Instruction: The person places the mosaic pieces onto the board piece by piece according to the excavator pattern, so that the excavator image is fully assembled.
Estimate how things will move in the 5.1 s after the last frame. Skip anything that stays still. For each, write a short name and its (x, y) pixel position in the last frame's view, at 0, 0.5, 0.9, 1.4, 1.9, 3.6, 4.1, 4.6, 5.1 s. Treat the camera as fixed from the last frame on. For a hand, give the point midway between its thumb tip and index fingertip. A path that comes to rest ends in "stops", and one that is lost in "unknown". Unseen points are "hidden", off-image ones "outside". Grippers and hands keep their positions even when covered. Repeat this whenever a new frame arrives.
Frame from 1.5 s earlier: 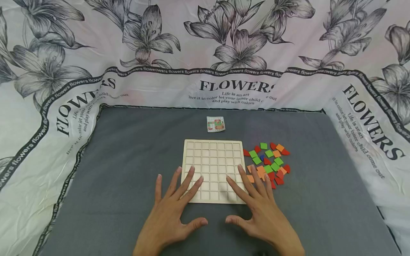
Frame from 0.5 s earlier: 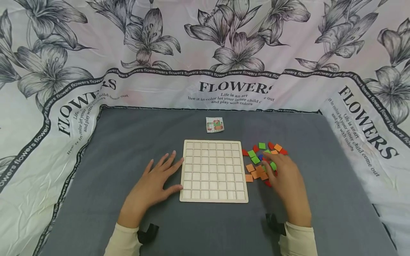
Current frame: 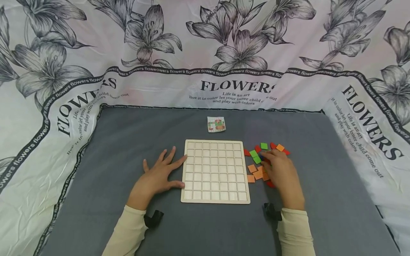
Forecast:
right hand: (264, 158) (262, 157) (266, 155) (259, 155) (243, 158) (243, 160) (244, 159) (244, 159) (256, 153)

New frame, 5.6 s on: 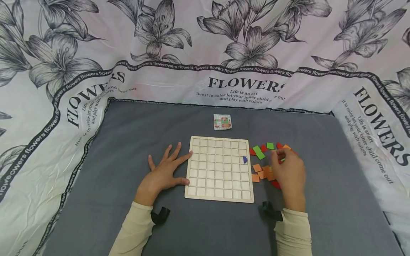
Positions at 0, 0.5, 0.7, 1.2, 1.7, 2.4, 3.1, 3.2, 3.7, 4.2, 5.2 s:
green square tile: (261, 155) (261, 155) (261, 155) (261, 156) (240, 158) (236, 158) stops
right hand: (276, 152) (268, 154) (264, 155) (264, 155) (243, 158) (238, 160) (246, 152) (251, 150) (260, 149) (259, 149) (256, 146)

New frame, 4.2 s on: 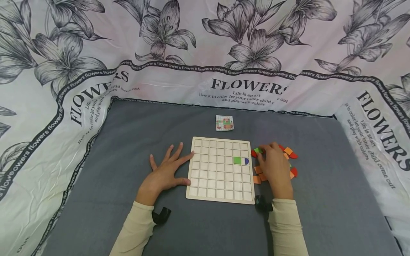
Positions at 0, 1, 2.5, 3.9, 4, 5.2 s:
green square tile: (258, 150) (255, 148) (237, 168) stops
right hand: (261, 151) (258, 148) (239, 169) (242, 168) (246, 168) (271, 171)

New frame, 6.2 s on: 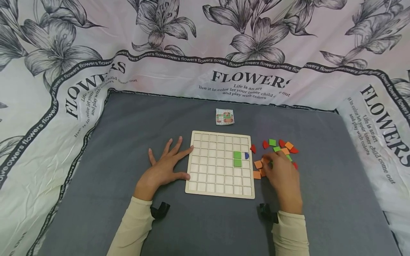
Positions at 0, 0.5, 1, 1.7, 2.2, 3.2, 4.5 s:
orange square tile: (264, 161) (258, 159) (245, 164) stops
right hand: (266, 161) (261, 160) (247, 165) (246, 166) (247, 166) (278, 161) (272, 160)

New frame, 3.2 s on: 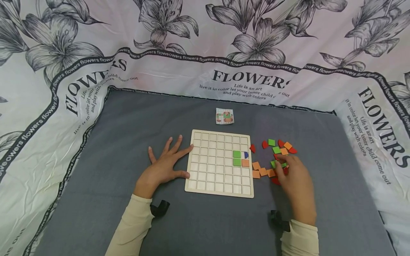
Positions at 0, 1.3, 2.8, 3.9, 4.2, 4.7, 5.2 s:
green square tile: (274, 164) (269, 160) (238, 155) (241, 154) (237, 154) (227, 159) (225, 160)
right hand: (277, 160) (272, 159) (240, 156) (241, 156) (237, 155) (229, 160) (225, 163)

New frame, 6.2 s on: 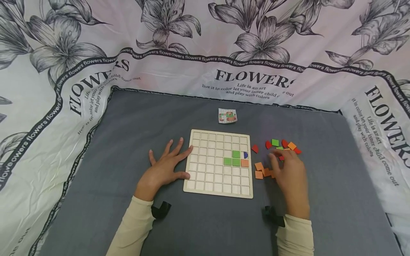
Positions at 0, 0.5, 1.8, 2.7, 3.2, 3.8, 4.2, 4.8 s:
green square tile: (287, 162) (288, 161) (280, 159) (220, 160) stops
right hand: (273, 154) (288, 160) (282, 159) (222, 159) (220, 161) (221, 162) (224, 160) (267, 150)

